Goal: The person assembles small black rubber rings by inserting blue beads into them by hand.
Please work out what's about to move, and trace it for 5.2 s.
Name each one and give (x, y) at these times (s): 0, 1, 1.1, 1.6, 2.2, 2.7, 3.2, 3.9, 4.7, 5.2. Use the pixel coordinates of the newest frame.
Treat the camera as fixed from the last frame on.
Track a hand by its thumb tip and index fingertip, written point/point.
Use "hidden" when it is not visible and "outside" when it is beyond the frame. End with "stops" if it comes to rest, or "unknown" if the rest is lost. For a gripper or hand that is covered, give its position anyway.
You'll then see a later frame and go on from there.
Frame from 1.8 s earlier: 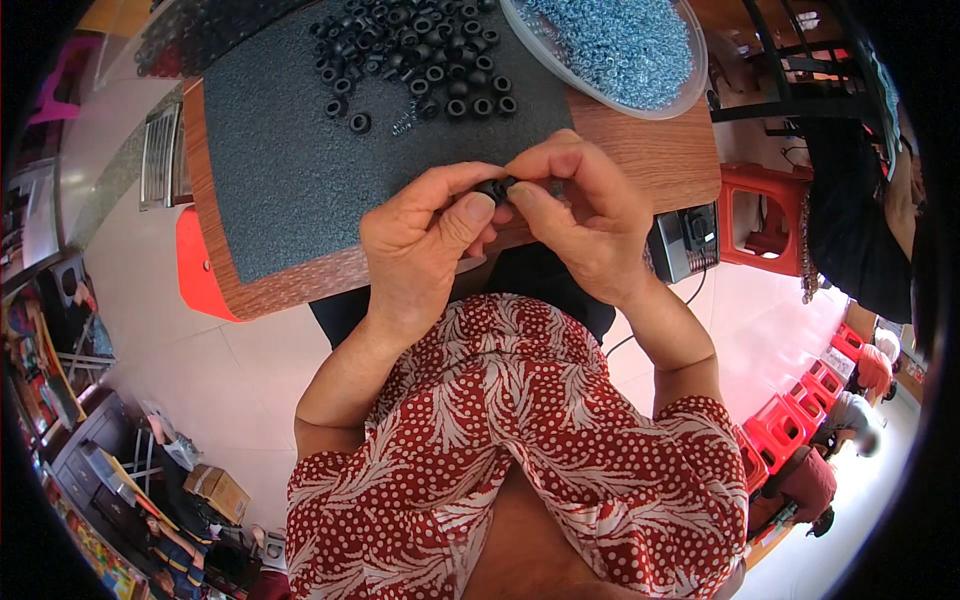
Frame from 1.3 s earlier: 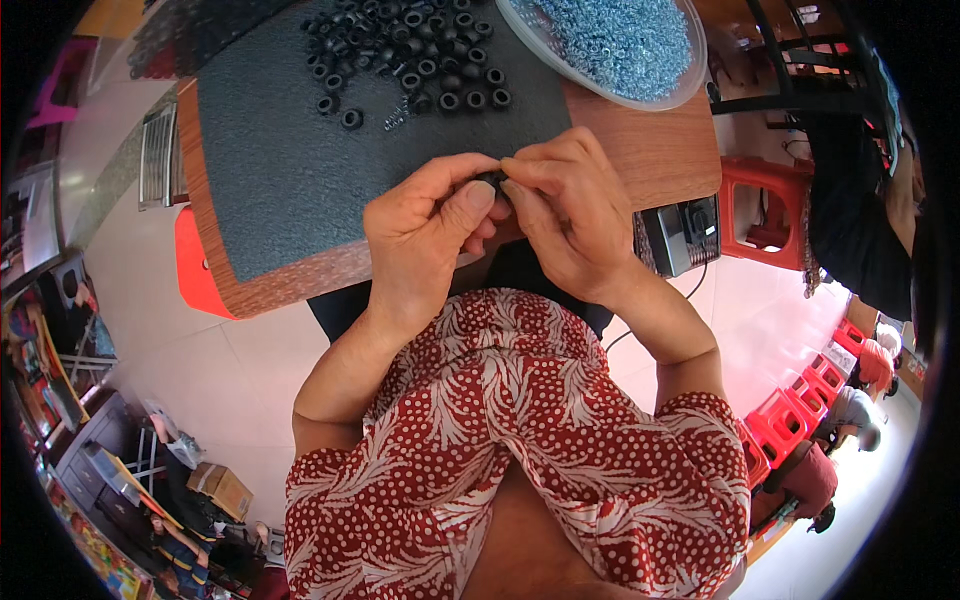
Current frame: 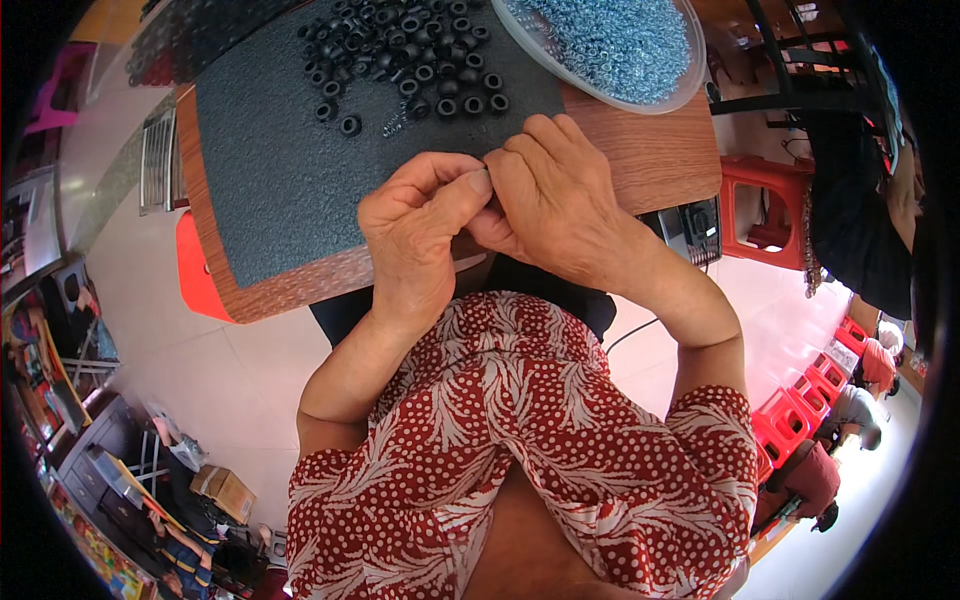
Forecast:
black plastic ring: (350, 126) (350, 126) (350, 126) (350, 126) (355, 145) (359, 161) (392, 159) (399, 154) (422, 156) (422, 144)
left hand: (472, 172)/(481, 170) (478, 183)/(498, 214) (473, 183)/(495, 217) (340, 169)/(331, 152) (354, 138)/(349, 124) (344, 158)/(359, 147) (377, 158)/(398, 140) (376, 147)/(399, 127) (397, 146)/(429, 135) (400, 137)/(429, 127)
right hand: (485, 208)/(505, 176) (494, 217)/(523, 202) (495, 218)/(521, 203) outside (449, 39)/(459, 28) (441, 147)/(429, 133) (423, 152)/(421, 138) (433, 153)/(430, 142) (441, 143)/(441, 132) (452, 150)/(451, 135)

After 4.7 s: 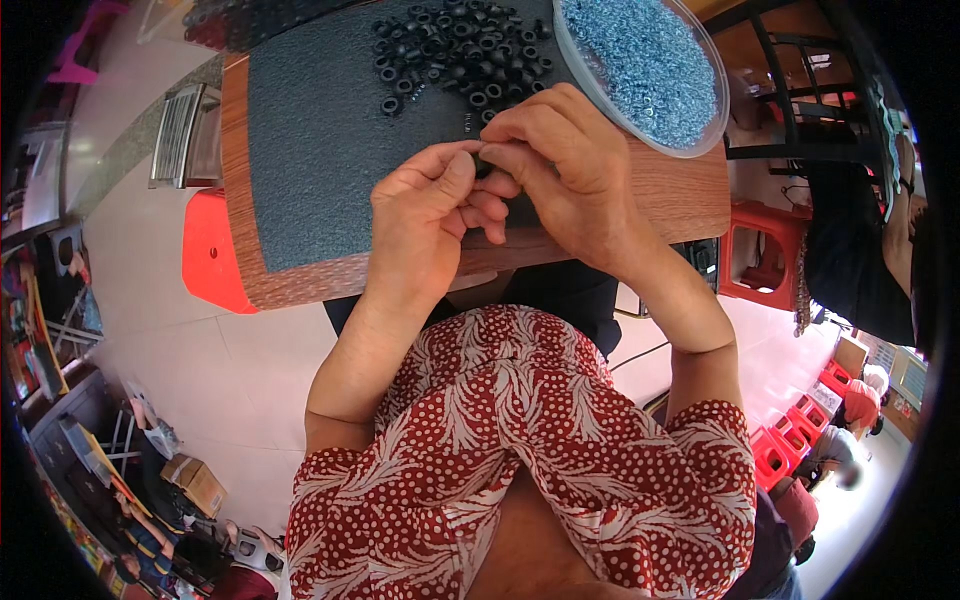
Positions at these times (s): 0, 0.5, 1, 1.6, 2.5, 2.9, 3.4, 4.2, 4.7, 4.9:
black plastic ring: (480, 162) (485, 150) (491, 160) (523, 179) (448, 185) (449, 174) (474, 172) (493, 182) (494, 186) (493, 190)
small black plastic plunger: hidden hidden hidden hidden hidden (469, 89) (499, 168) (513, 176) (510, 180) (508, 187)
small bluish metal spring: hidden hidden hidden hidden (452, 184) (453, 172) (478, 171) hidden hidden hidden
left hand: (458, 149)/(485, 145) (465, 141)/(489, 137) (474, 155)/(497, 137) (515, 180)/(526, 160) (439, 185)/(456, 168) (437, 174)/(454, 157) (458, 171)/(478, 151) (488, 188)/(490, 160) (496, 195)/(495, 166) (492, 201)/(487, 172)
right hand: (502, 152)/(506, 142) (513, 161)/(518, 145) (528, 203)/(521, 154) (543, 174)/(558, 159) (469, 98)/(467, 86) (476, 103)/(477, 84) (514, 172)/(509, 151) (525, 184)/(526, 163) (520, 195)/(525, 173) (524, 200)/(527, 180)

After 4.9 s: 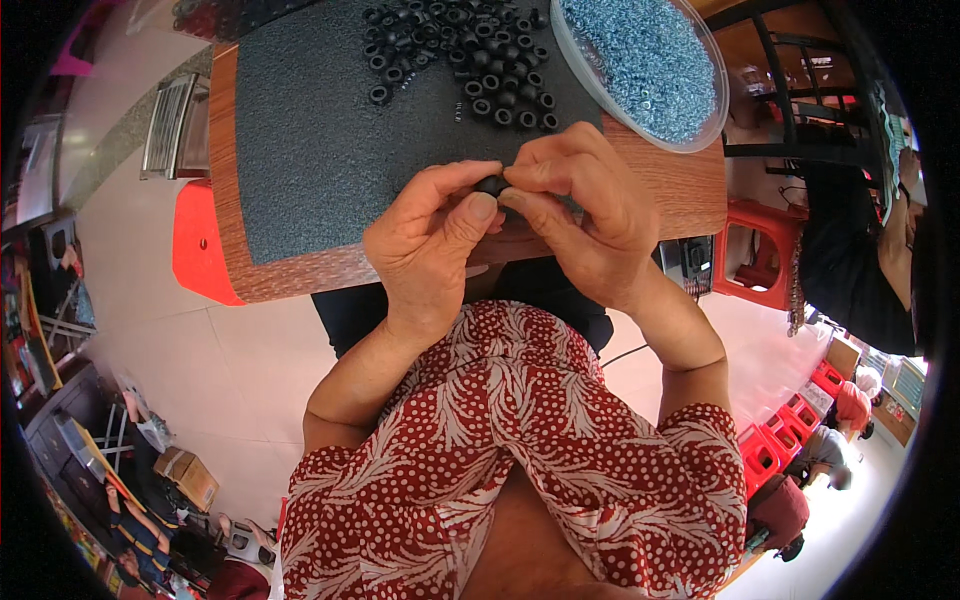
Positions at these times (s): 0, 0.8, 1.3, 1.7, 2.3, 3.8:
black plastic ring: (489, 186) (506, 185) (507, 195) (506, 198) (505, 202) (499, 208)
left hand: (487, 196)/(483, 167) (504, 190)/(507, 171) (496, 187)/(507, 188) (491, 176)/(505, 186) (489, 192)/(512, 209) (483, 194)/(506, 212)
right hand: (519, 196)/(523, 176) (526, 194)/(525, 176) (524, 219)/(531, 177) (505, 217)/(516, 185) (507, 215)/(532, 199) (499, 222)/(532, 210)

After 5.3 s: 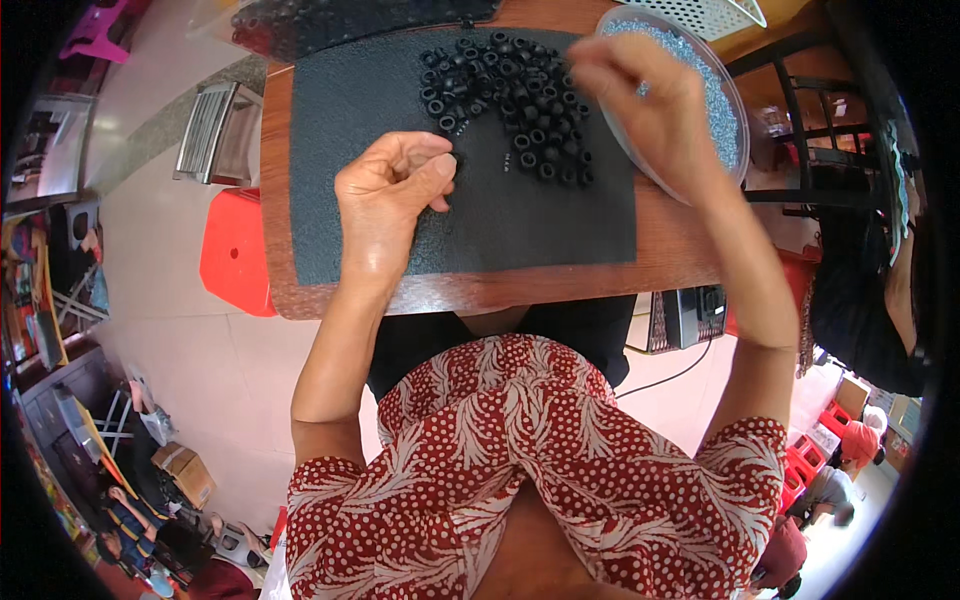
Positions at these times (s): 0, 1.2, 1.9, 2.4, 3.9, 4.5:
black plastic ring: hidden (474, 209) (492, 199) (500, 201) (516, 225) (514, 224)
small bluish metal spring: (507, 162) hidden (511, 202) (508, 204) (518, 223) (518, 221)
left hand: (451, 159)/(445, 148) (467, 204)/(479, 195) (473, 192)/(496, 179) (481, 191)/(500, 184) (500, 219)/(525, 209) (501, 218)/(526, 208)
right hand: (583, 73)/(580, 50) (522, 171)/(525, 164) (530, 201)/(531, 199) (525, 207)/(532, 202) (534, 138)/(531, 130) (509, 133)/(511, 128)

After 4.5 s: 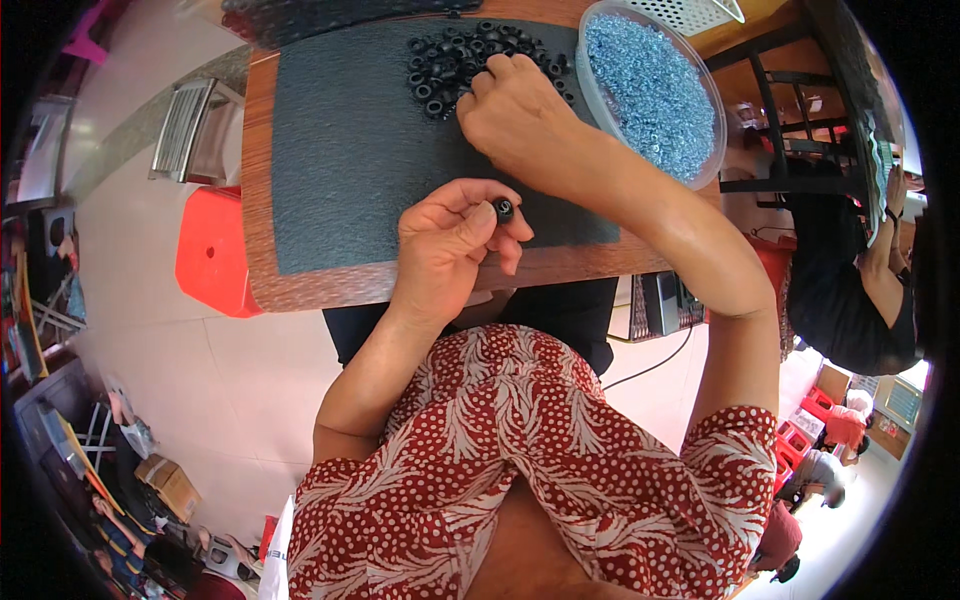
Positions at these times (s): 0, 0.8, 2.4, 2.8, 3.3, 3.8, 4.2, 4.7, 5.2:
black plastic ring: (501, 210) (460, 170) (495, 196) (500, 199) (508, 203) (509, 209) stops
small black plastic plunger: hidden (474, 174) (513, 191) (520, 193) (523, 198) (522, 204) (520, 207) (524, 206) (526, 212)
left hand: (486, 205)/(511, 196) (443, 165)/(464, 152) (488, 200)/(494, 177) (494, 203)/(499, 178) (504, 207)/(507, 185) (504, 211)/(509, 191) (503, 211)/(507, 193) (506, 216)/(512, 195) (509, 217)/(511, 196)
right hand: (491, 123)/(493, 118) (485, 180)/(474, 158) (529, 191)/(525, 176) (537, 190)/(531, 178) (535, 189)/(535, 185) (532, 207)/(528, 194) (531, 205)/(531, 198) (533, 208)/(539, 197) (539, 220)/(541, 202)

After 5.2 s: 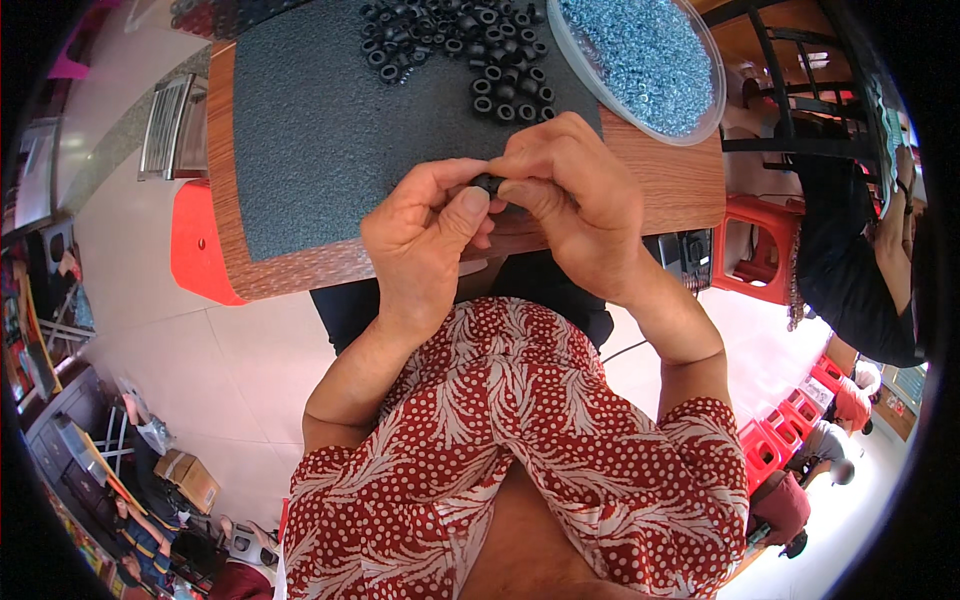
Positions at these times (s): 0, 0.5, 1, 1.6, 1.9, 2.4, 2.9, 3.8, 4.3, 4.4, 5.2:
black plastic ring: (483, 184) (491, 190) (492, 189) (492, 194) (493, 203) (491, 200) (499, 195) (503, 197) (495, 196) (494, 203) hidden
left hand: (481, 188)/(484, 165) (484, 196)/(489, 169) (489, 195)/(492, 171) (490, 203)/(489, 175) (492, 212)/(489, 185) (491, 205)/(499, 183) (495, 195)/(500, 185) (487, 180)/(494, 184) (475, 188)/(499, 211) (474, 192)/(499, 220) (423, 148)/(439, 155)
right hand: (514, 189)/(513, 170) (523, 184)/(526, 171) (523, 181)/(526, 168) (523, 195)/(528, 182) (519, 202)/(527, 189) (512, 204)/(522, 186) (522, 192)/(524, 174) (495, 222)/(508, 184) (495, 212)/(529, 195) (495, 216)/(531, 202) (495, 163)/(543, 159)

